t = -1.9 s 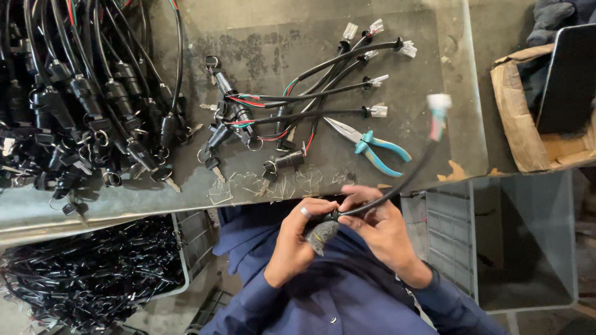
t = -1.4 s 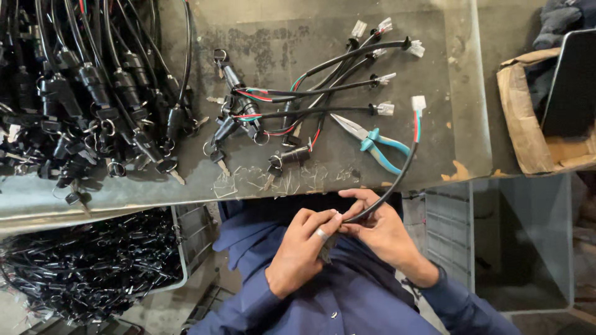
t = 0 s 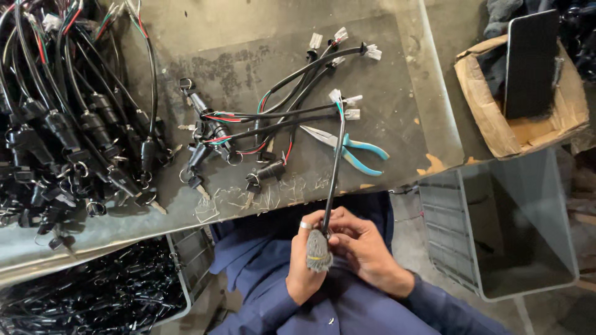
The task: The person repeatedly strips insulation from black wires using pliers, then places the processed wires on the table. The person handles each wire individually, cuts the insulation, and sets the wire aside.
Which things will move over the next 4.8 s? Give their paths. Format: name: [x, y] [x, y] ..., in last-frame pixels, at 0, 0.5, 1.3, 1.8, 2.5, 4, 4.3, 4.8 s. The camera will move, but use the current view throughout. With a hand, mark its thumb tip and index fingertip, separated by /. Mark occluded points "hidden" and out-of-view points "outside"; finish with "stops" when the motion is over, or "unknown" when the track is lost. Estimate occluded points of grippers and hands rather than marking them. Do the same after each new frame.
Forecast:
teal-handled needle-nose pliers: [343, 144] [343, 144] [339, 226] [336, 231] [344, 215] [365, 148] [355, 211] [341, 216]
black wire with key switch: [332, 191] [322, 167] [321, 178] [325, 191] [317, 169] [323, 167] [309, 164] [350, 194]
left hand: [334, 236]/[330, 216] [307, 212]/[304, 202] [295, 213]/[304, 201] [301, 230]/[301, 212] [315, 226]/[313, 215] [297, 207]/[299, 202] [283, 194]/[289, 186] [308, 235]/[309, 199]
right hand: [334, 240]/[330, 229] [326, 215]/[333, 190] [348, 245]/[335, 210] [345, 240]/[334, 215] [363, 230]/[348, 205] [357, 161]/[376, 134] [347, 229]/[348, 209] [347, 214]/[336, 196]

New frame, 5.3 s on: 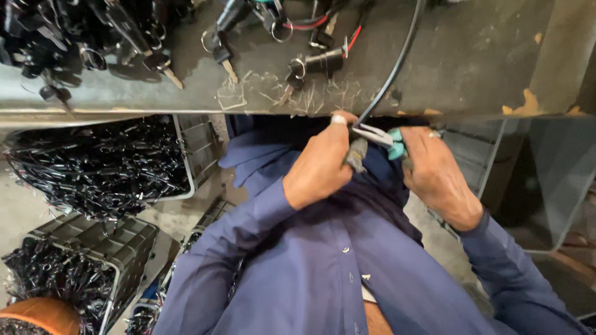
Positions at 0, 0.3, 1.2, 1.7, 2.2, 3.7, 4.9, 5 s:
teal-handled needle-nose pliers: [394, 142] [386, 152] [360, 162] [375, 167] [374, 161] [483, 26] stops
black wire with key switch: [386, 86] [385, 89] [387, 100] [417, 119] [398, 95] hidden hidden hidden
black wire with key switch: hidden hidden hidden hidden hidden [445, 98] [411, 113] [408, 134]
left hand: [355, 148]/[353, 122] [345, 158]/[344, 131] [322, 140]/[323, 122] [361, 182]/[378, 146] [324, 154]/[326, 119] [377, 165]/[389, 145] [362, 166]/[360, 141] [358, 168]/[357, 138]
right hand: [407, 160]/[399, 130] [389, 164]/[385, 142] [356, 179]/[361, 154] [353, 173]/[355, 149] [368, 167]/[376, 152] outside [393, 143]/[391, 134] [389, 151]/[387, 141]

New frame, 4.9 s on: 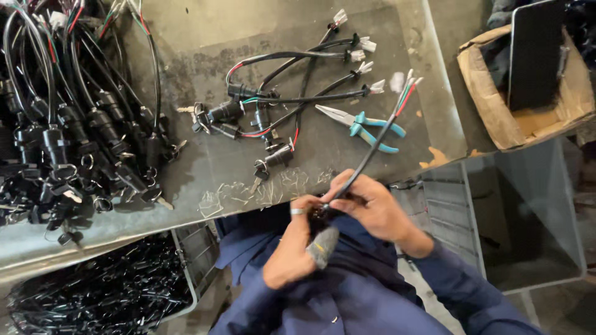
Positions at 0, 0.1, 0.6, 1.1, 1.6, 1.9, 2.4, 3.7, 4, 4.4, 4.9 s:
teal-handled needle-nose pliers: [359, 124] [359, 124] [359, 124] [359, 124] [359, 124] [359, 124] [359, 124] [348, 207] [346, 213] [340, 216] [331, 221]
black wire with key switch: [354, 177] [358, 193] [364, 201] [335, 181] [332, 178] [351, 189] [307, 161] [331, 159] [321, 167] [327, 161] [326, 162]
left hand: [326, 231]/[318, 211] [323, 233]/[315, 210] [321, 233]/[320, 214] [314, 225]/[307, 206] [310, 218]/[309, 200] [325, 221]/[328, 206] [297, 209]/[297, 202] [319, 222]/[311, 192] [318, 218]/[311, 208] [302, 222]/[296, 203] [299, 229]/[292, 203]
right hand: [343, 206]/[339, 199] [344, 212]/[339, 205] [327, 229]/[331, 201] [324, 223]/[324, 198] [318, 243]/[309, 220] [332, 235]/[326, 223] [357, 152]/[374, 129] [365, 220]/[346, 194] [364, 223]/[346, 201] [349, 224]/[341, 208] [337, 235]/[332, 215]

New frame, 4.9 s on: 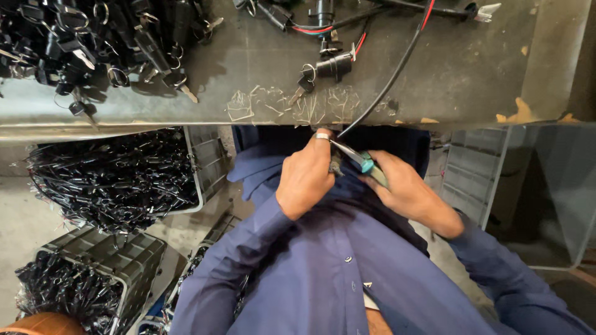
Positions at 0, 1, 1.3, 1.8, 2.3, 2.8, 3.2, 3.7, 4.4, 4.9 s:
teal-handled needle-nose pliers: [366, 164] [427, 118] [400, 51] [453, 31] stops
black wire with key switch: hidden hidden outside [436, 109] [435, 168] [431, 161] [438, 164] [427, 126] [431, 158] [365, 102]
left hand: [328, 163]/[328, 132] [160, 47]/[95, 2] outside [405, 151]/[419, 126] [357, 189]/[364, 169] [387, 189]/[395, 168] [380, 191]/[388, 175] [376, 173]/[381, 167] [362, 187]/[373, 163] [333, 153]/[333, 140]
right hand: [366, 180]/[367, 158] [417, 126]/[425, 99] [417, 91]/[418, 54] outside outside outside/[539, 138] outside [412, 164]/[394, 150] [373, 175]/[380, 168] [355, 173]/[347, 146]

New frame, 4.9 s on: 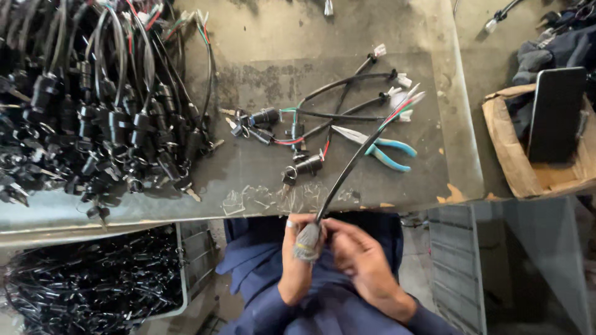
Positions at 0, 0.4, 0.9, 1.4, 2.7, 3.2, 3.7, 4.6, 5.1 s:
teal-handled needle-nose pliers: [372, 145] [372, 145] [372, 145] [381, 155] [361, 229] [357, 235] [353, 241] [366, 171] [382, 142]
black wire with key switch: [333, 189] [351, 206] [378, 211] [331, 167] [354, 184] [350, 189] [349, 187] hidden hidden
black wire with key switch: [321, 115] [321, 115] [321, 115] [321, 115] [321, 115] [321, 115] [321, 115] [321, 115] [328, 133]
left hand: [315, 231]/[313, 220] [327, 242]/[328, 226] [352, 244]/[351, 225] [313, 214]/[312, 207] [332, 239]/[328, 215] [329, 241]/[325, 225] [316, 244]/[315, 222] [197, 156]/[196, 120] [299, 179]/[297, 159]
right hand: [334, 247]/[325, 225] [334, 262]/[328, 239] [347, 245]/[346, 239] [374, 172]/[396, 154] [377, 241]/[364, 218] [366, 245]/[356, 228] [354, 256]/[356, 239] [373, 197]/[377, 170] [373, 179]/[350, 159]

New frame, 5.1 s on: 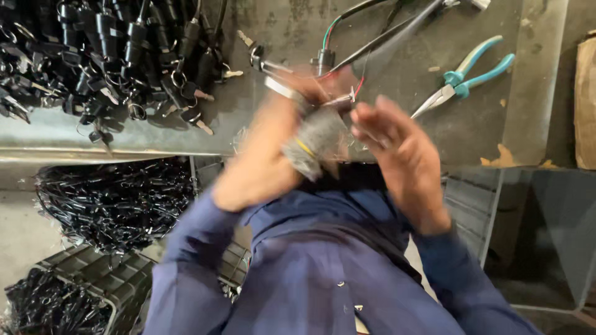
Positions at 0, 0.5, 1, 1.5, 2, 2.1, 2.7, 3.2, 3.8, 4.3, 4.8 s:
teal-handled needle-nose pliers: [456, 84] [456, 84] [456, 84] [456, 84] [456, 84] [456, 84] [456, 84] [456, 84] [456, 84] [449, 79] [378, 210]
black wire with key switch: [363, 63] [411, 168] [430, 156] [421, 150] [418, 165] [421, 165] [429, 168] [370, 118] [407, 155] [361, 112] [388, 135]
left hand: [315, 125]/[315, 99] [374, 194]/[381, 167] [367, 197]/[371, 181] [353, 191]/[352, 159] [345, 201]/[359, 174] [348, 202]/[361, 179] [351, 206]/[367, 179] [345, 174]/[339, 154] [366, 196]/[366, 172] [332, 165]/[333, 157] [341, 170]/[346, 158]
right hand: [415, 134]/[386, 101] [537, 151]/[495, 172] [521, 71]/[474, 98] [378, 171]/[379, 159] [367, 186]/[385, 139] [365, 191]/[378, 142] [372, 193]/[396, 135] [366, 190]/[367, 161] [364, 199]/[362, 184] [441, 107]/[472, 67] [376, 228]/[381, 201]

